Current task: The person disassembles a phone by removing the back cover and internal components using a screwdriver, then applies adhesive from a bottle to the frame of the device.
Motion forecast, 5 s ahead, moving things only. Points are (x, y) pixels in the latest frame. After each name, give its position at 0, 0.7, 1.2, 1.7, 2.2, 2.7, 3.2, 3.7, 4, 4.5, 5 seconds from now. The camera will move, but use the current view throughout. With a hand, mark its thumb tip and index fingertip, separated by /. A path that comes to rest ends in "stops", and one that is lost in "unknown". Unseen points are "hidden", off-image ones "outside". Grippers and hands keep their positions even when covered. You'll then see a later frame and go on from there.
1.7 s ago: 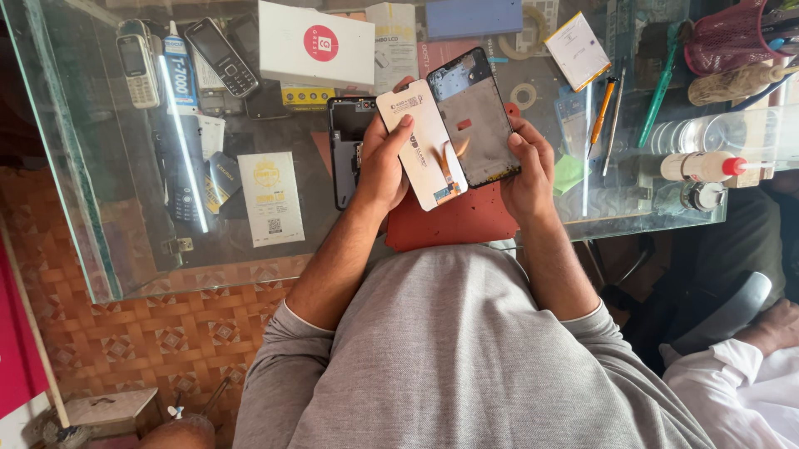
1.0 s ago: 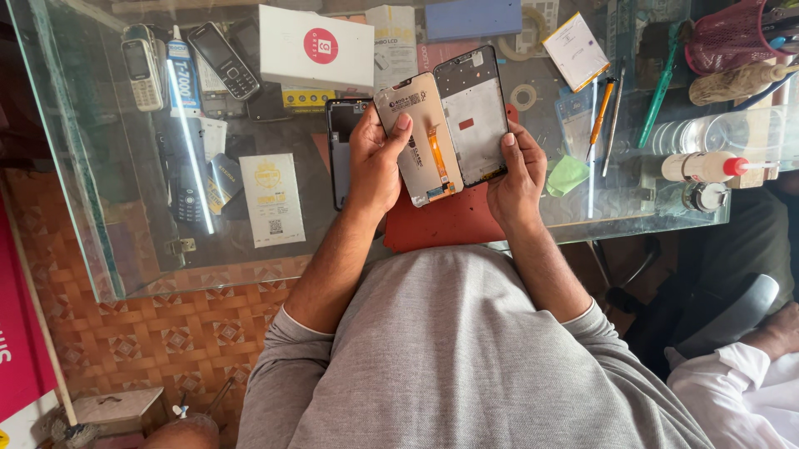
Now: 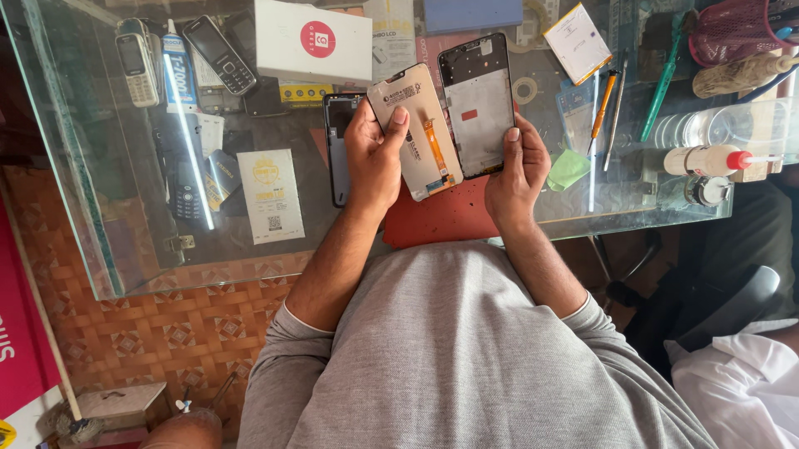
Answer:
phone display panel with orange flex cable: (416, 132) (274, 138) (277, 129) stops
black and silver phone frame: (478, 106) (505, 96) (485, 113) (510, 119) (486, 111) (475, 131) (472, 136) (479, 141) stops
white adhesive bottle with red cap: (703, 160) (703, 160) (703, 160) (703, 160) (703, 160) (703, 160) (687, 154) (559, 134) (549, 131) stops
left hand: (403, 109)/(403, 93) (255, 110)/(227, 74) (402, 101)/(386, 70) (526, 84)/(525, 81) (496, 70)/(500, 57) (489, 94)/(481, 85) (485, 98)/(478, 92) stops
right hand: (514, 131)/(505, 113) (529, 139)/(516, 111) (514, 147)/(516, 123) (553, 160)/(546, 145) (615, 174)/(612, 168) (667, 156)/(727, 156) (669, 152)/(717, 147) (542, 138)/(568, 109) (534, 138)/(558, 103) stops

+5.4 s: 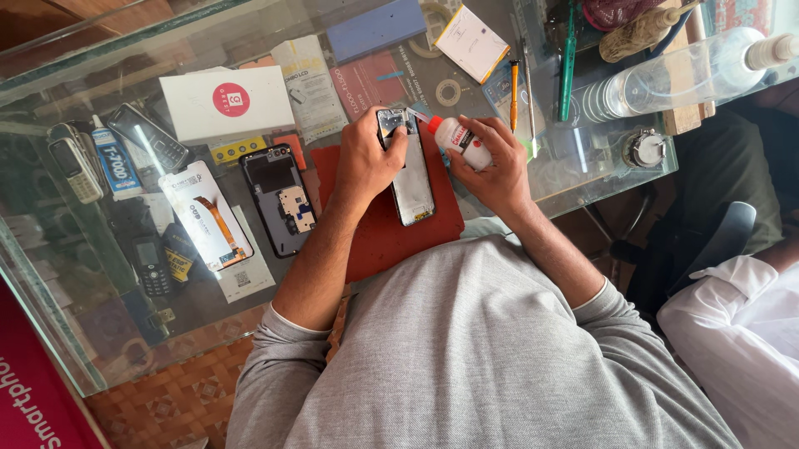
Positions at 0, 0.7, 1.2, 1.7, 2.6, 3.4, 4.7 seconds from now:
black and silver phone frame: (407, 167) (407, 165) (407, 165) (406, 165) (382, 126) stops
white adhesive bottle with red cap: (463, 143) (469, 145) (468, 148) (471, 172) (468, 211) (474, 206) (483, 190)
left hand: (401, 128)/(397, 121) (401, 126)/(397, 119) (402, 126)/(397, 119) (402, 125)/(398, 122) (368, 98)/(362, 84) stops
right hand: (450, 153)/(461, 116) (457, 154)/(468, 120) (456, 156)/(467, 123) (462, 176)/(472, 143) (460, 222)/(463, 186) (462, 218)/(465, 183) (472, 200)/(478, 170)

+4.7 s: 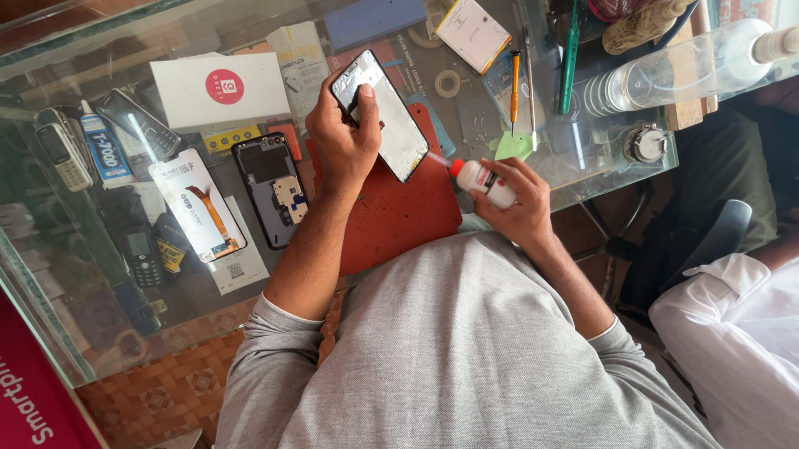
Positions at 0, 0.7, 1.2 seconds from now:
black and silver phone frame: (381, 116) (378, 130) (383, 140)
left hand: (366, 88)/(360, 76) (364, 91)/(363, 93) (372, 99)/(373, 102)

